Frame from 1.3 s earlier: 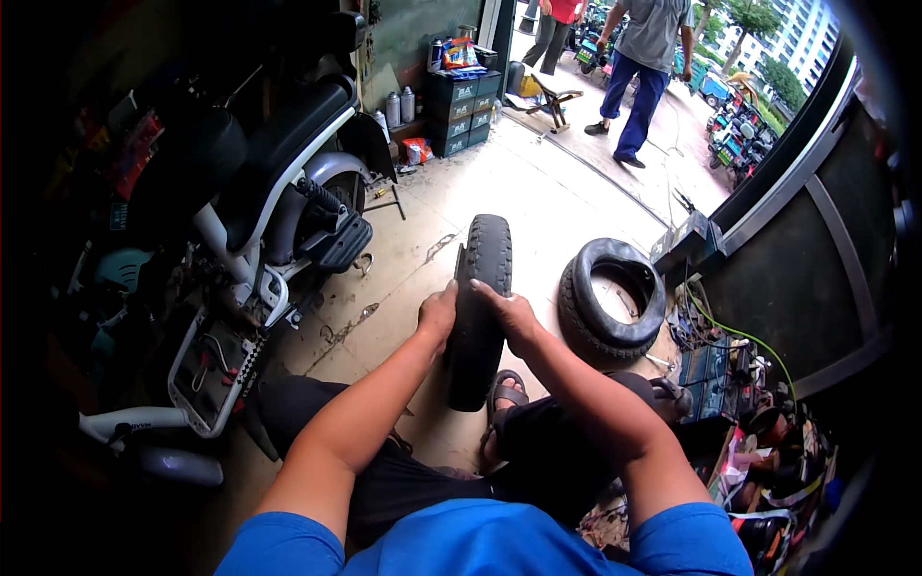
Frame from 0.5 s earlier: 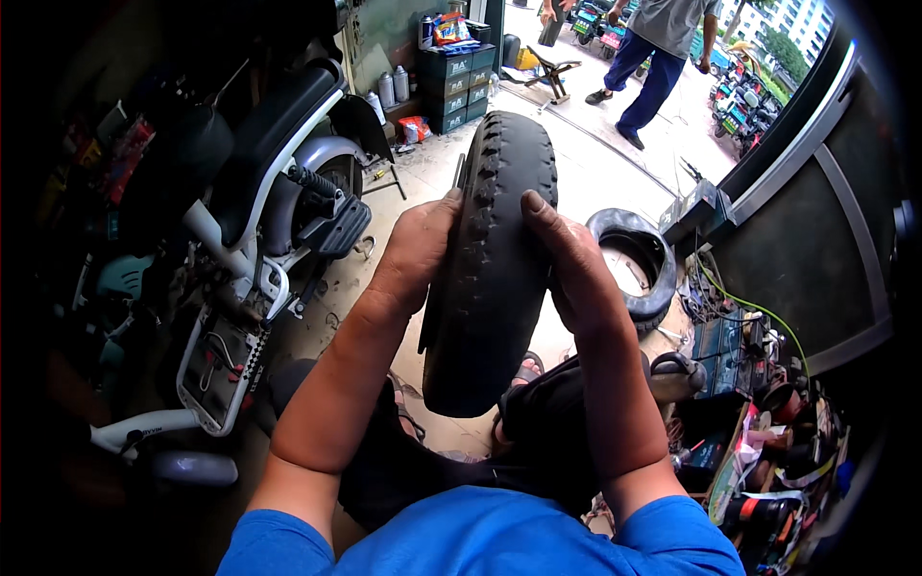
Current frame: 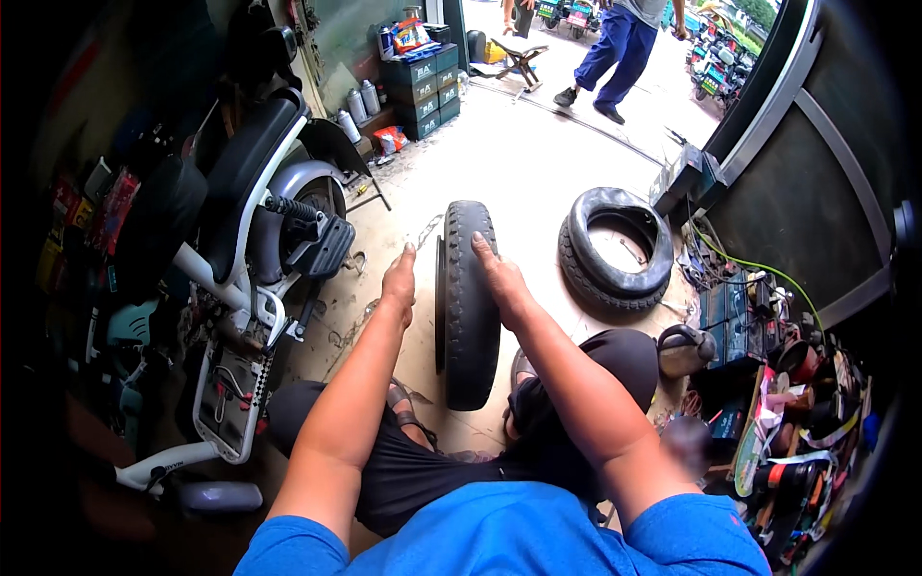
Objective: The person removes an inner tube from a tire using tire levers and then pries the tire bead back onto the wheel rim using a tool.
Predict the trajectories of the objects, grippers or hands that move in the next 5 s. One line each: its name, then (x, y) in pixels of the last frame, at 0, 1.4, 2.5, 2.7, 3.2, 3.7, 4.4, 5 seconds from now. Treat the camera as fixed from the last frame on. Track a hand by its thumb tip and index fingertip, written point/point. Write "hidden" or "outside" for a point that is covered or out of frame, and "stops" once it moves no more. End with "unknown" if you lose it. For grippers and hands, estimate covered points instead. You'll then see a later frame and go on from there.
black tire on a steel wheel rim: (468, 304) (393, 309) (413, 292) (427, 284) (410, 287) (437, 263) (459, 309) (456, 305)
left hand: (408, 243)/(403, 253) (364, 279)/(368, 279) (387, 248)/(383, 243) (393, 219)/(397, 226) (421, 250)/(381, 225) (430, 237)/(410, 225) (408, 334)/(385, 326) (427, 342)/(423, 340)
right hand: (474, 236)/(468, 261) (421, 269)/(415, 289) (421, 288)/(412, 299) (448, 270)/(432, 282) (441, 331)/(449, 350) (479, 317)/(484, 345) (499, 336)/(543, 340) (534, 278)/(548, 272)

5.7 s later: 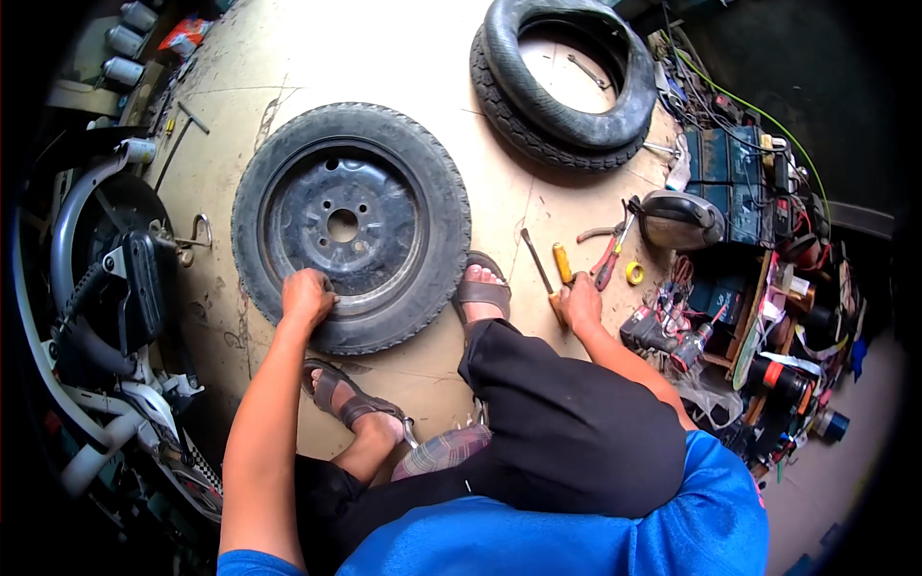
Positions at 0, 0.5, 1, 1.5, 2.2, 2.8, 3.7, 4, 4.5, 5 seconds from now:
red and yellow handled screwdriver: (611, 262) (613, 254) (568, 222) (326, 245) (319, 253) (299, 261) (304, 296) (321, 300) (307, 239) (358, 279)
left hand: (335, 297)/(329, 292) (329, 302)/(329, 289) (334, 359)/(331, 297) (334, 353)/(333, 298) (334, 352)/(332, 297) (324, 337)/(331, 306) (258, 292)/(255, 287) (239, 248)/(248, 249) (278, 245)/(259, 235) (288, 268)/(244, 267)
right hand: (563, 291)/(577, 284) (602, 270)/(614, 271) (593, 244)/(605, 225) (345, 211)/(357, 188) (332, 227)/(344, 206) (300, 241)/(307, 226) (255, 284)/(255, 259) (256, 276)/(257, 254) (300, 228)/(318, 212) (401, 288)/(394, 271)

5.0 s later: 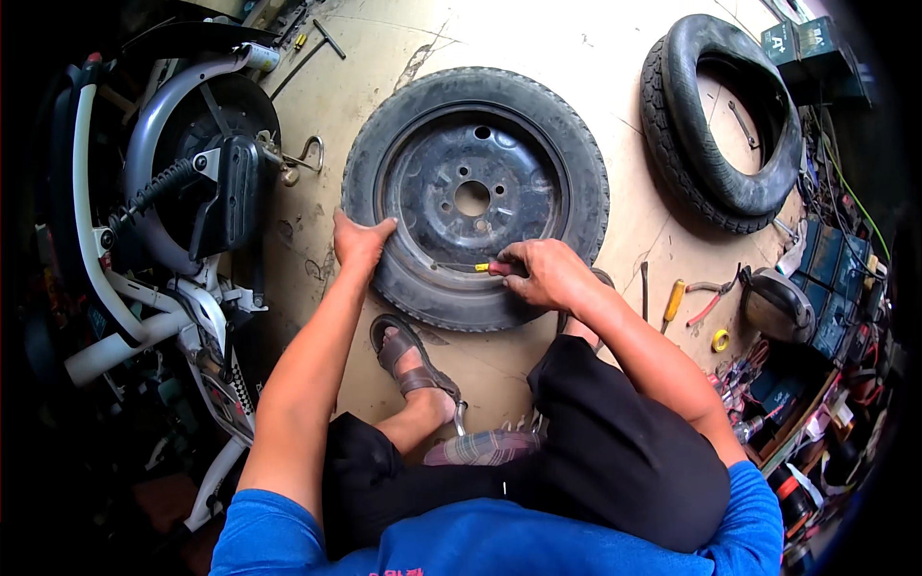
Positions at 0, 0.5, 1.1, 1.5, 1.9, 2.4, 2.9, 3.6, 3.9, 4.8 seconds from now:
black tire on a steel wheel rim: (474, 199) (478, 167) (460, 231) stops
red and yellow handled screwdriver: (493, 268) (623, 135) (545, 249) (457, 250) (454, 249) (437, 245) (423, 228) (431, 243) (429, 259) (437, 263)
left hand: (400, 219)/(352, 203) (400, 195)/(345, 187) (393, 236)/(333, 205) (396, 234)/(341, 204) (396, 233)/(341, 206) (391, 234)/(343, 205) (382, 231)/(332, 193) (389, 240)/(338, 209) (388, 243)/(342, 222) (394, 239)/(341, 219)
right hand: (518, 282)/(515, 262) (606, 145)/(609, 152) (550, 273)/(551, 238) (471, 271)/(464, 241) (467, 266)/(461, 239) (456, 259)/(445, 242) (436, 244)/(432, 226) (437, 259)/(436, 251) (431, 262)/(432, 273) (447, 274)/(452, 267)

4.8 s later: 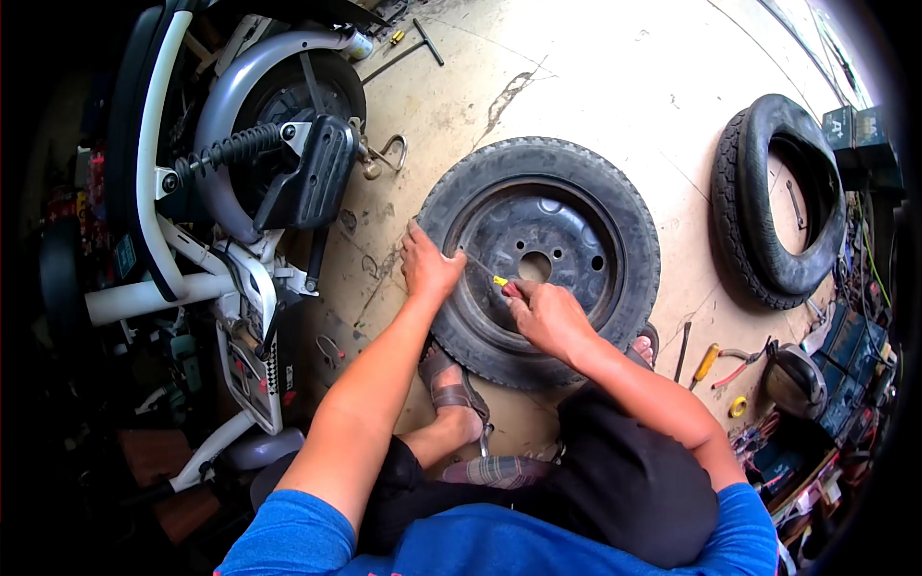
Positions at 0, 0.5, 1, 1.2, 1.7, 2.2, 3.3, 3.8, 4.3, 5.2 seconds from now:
red and yellow handled screwdriver: (504, 285) (505, 282) (499, 274) (493, 267) (482, 259) (652, 267) (688, 360) stops
left hand: (458, 252)/(409, 220) (458, 253)/(408, 220) (458, 252)/(410, 219) (460, 252)/(411, 218) (452, 254)/(407, 212) (448, 255)/(402, 212) (528, 174)/(526, 169) (420, 261)/(425, 256) (553, 244)/(553, 250) (565, 179)/(573, 199)
right hand: (514, 298)/(517, 292) (515, 296)/(516, 291) (506, 288)/(509, 284) (501, 280)/(502, 278) (492, 274)/(492, 269) (647, 290)/(654, 274) (600, 252)/(597, 249) (583, 240)/(573, 240) (616, 284)/(602, 279) (605, 257)/(603, 249)

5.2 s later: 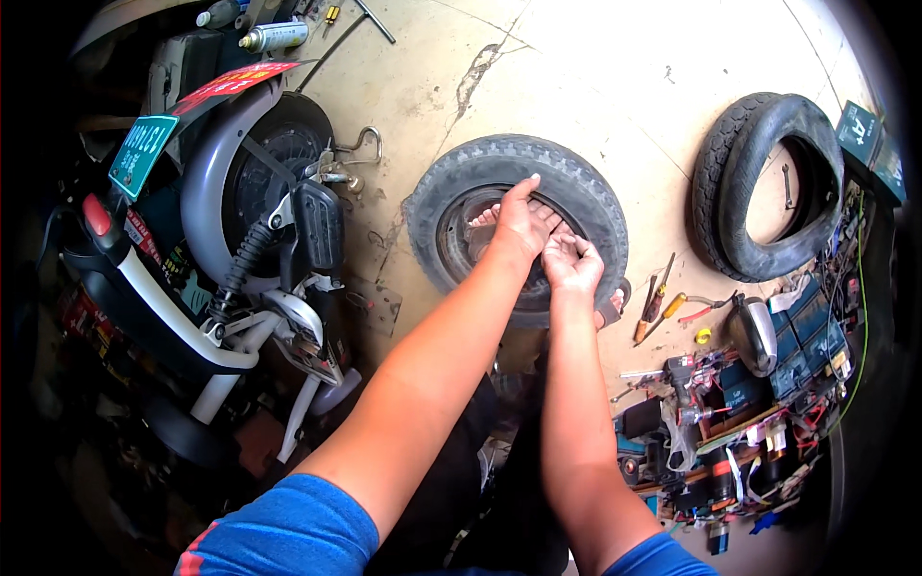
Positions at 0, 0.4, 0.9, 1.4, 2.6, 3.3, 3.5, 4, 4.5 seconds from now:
left hand: (541, 178)/(551, 184) (541, 232)/(544, 231) (544, 231)/(543, 228) (538, 232)/(541, 223) (576, 176)/(565, 178) (576, 191)/(570, 194) (570, 184)/(562, 186) (561, 192)/(551, 205) (559, 214)/(552, 211)
right hand: (580, 234)/(580, 222) (553, 267)/(561, 248) (545, 238)/(546, 236) (550, 201)/(549, 195) (560, 220)/(551, 213) (564, 230)/(543, 246) (565, 228)/(548, 251) (576, 230)/(562, 229) (572, 233)/(568, 226)

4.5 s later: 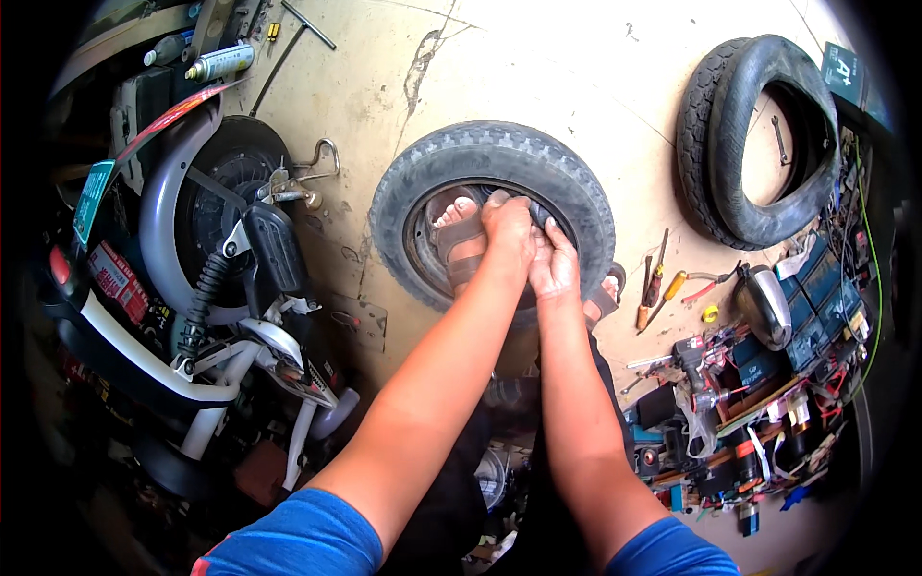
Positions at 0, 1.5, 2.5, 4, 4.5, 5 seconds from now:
black rubber inner tube: (537, 215) (536, 220) (526, 218) (522, 237) (462, 355) (477, 277)
left hand: (529, 202)/(520, 200) (507, 194)/(518, 181) (538, 211)/(536, 191) (522, 193)/(518, 193) (459, 349)/(471, 336) (513, 312)/(509, 286)
right hand: (547, 221)/(542, 213) (592, 226)/(562, 201) (575, 218)/(551, 200) (551, 235)/(541, 229) (496, 366)/(482, 357) (539, 343)/(566, 283)

